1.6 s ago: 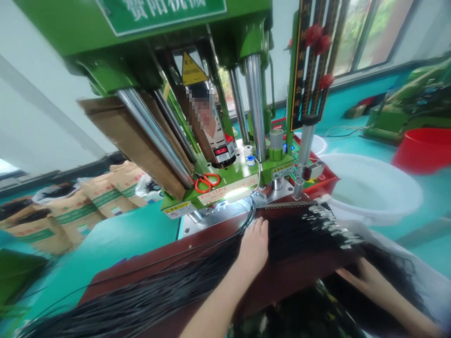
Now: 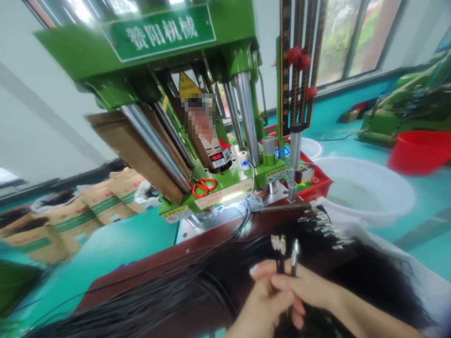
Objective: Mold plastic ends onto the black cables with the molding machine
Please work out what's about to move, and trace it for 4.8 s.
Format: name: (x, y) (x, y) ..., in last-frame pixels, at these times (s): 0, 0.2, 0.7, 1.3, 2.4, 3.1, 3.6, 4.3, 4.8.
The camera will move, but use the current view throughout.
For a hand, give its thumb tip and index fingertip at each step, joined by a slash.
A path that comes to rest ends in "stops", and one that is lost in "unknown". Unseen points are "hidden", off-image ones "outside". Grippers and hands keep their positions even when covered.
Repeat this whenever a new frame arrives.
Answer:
slotted metal fixture bar: (282, 208) (282, 208) (282, 208) (282, 208) hidden (278, 222) (277, 229) (276, 233) (273, 233)
small bunch of black cables: (285, 277) (291, 269) (296, 223) (302, 215) (269, 270) (274, 276) (280, 277) (278, 279) (277, 281)
left hand: (294, 295)/(295, 290) (299, 272)/(299, 283) (303, 225)/(302, 235) (309, 217)/(309, 227) (270, 244)/(273, 250) (283, 251)/(284, 261) (291, 249)/(288, 260) unknown
right hand: (270, 281)/(256, 274) (290, 229)/(273, 220) (304, 213)/(295, 205) (316, 208)/(319, 214) unknown

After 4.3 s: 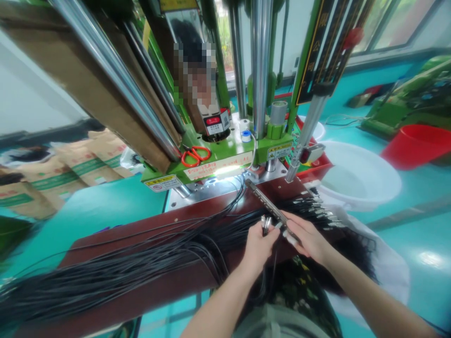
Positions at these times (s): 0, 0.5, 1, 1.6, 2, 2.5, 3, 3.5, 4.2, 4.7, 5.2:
slotted metal fixture bar: (271, 210) (268, 210) (269, 212) (268, 213) (270, 215) (267, 217) (268, 217) (268, 218) (266, 222) (268, 222) (264, 203)
small bunch of black cables: (269, 253) (267, 254) (267, 255) (263, 258) (266, 257) (264, 260) (262, 259) (261, 259) (260, 258) (259, 259) (259, 240)
right hand: (286, 219)/(277, 212) (283, 224)/(275, 212) (284, 222)/(276, 213) (284, 224)/(275, 214) (285, 224)/(276, 215) (284, 228)/(274, 218) (283, 227)/(275, 218) (283, 226)/(275, 218) (283, 231)/(272, 220) (285, 230)/(274, 220) (284, 203)/(276, 201)

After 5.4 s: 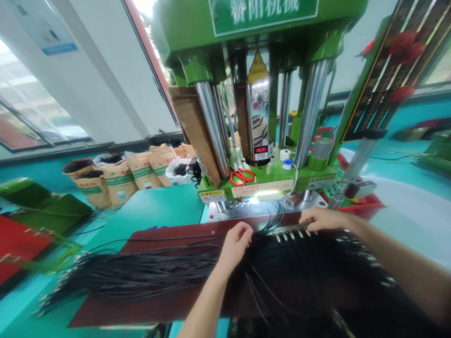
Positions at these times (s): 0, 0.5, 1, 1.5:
left hand: (251, 230)/(252, 234) (251, 218)/(251, 222) (250, 223)/(246, 231) (255, 223)/(250, 230)
right hand: (311, 230)/(305, 232) (305, 214)/(299, 215) (304, 216)/(299, 218) (304, 216)/(299, 219)

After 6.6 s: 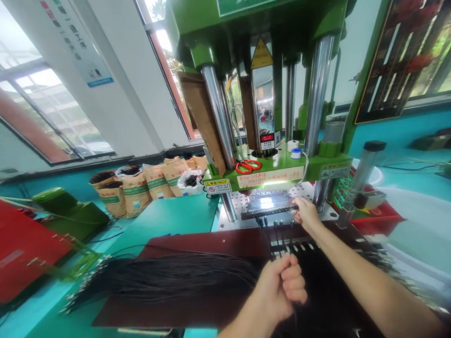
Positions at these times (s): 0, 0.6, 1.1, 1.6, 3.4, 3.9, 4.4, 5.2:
slotted metal fixture bar: (290, 242) (290, 242) (290, 242) (303, 239) hidden hidden hidden hidden
slotted metal fixture bar: (269, 211) (286, 217) (285, 221) (285, 221) (285, 221) (285, 221) (285, 221) hidden
small bunch of black cables: (280, 252) (167, 210) (198, 213) stops
small bunch of black cables: (307, 270) (307, 270) (307, 270) (309, 277) (278, 228) stops
left hand: (292, 258)/(293, 267) (154, 208)/(154, 208) (183, 211)/(184, 213) (290, 291)/(285, 288) (266, 200)/(264, 199) unknown
right hand: (294, 201)/(292, 202) (307, 216)/(305, 213) (322, 226)/(310, 221) (336, 237)/(325, 241) unknown

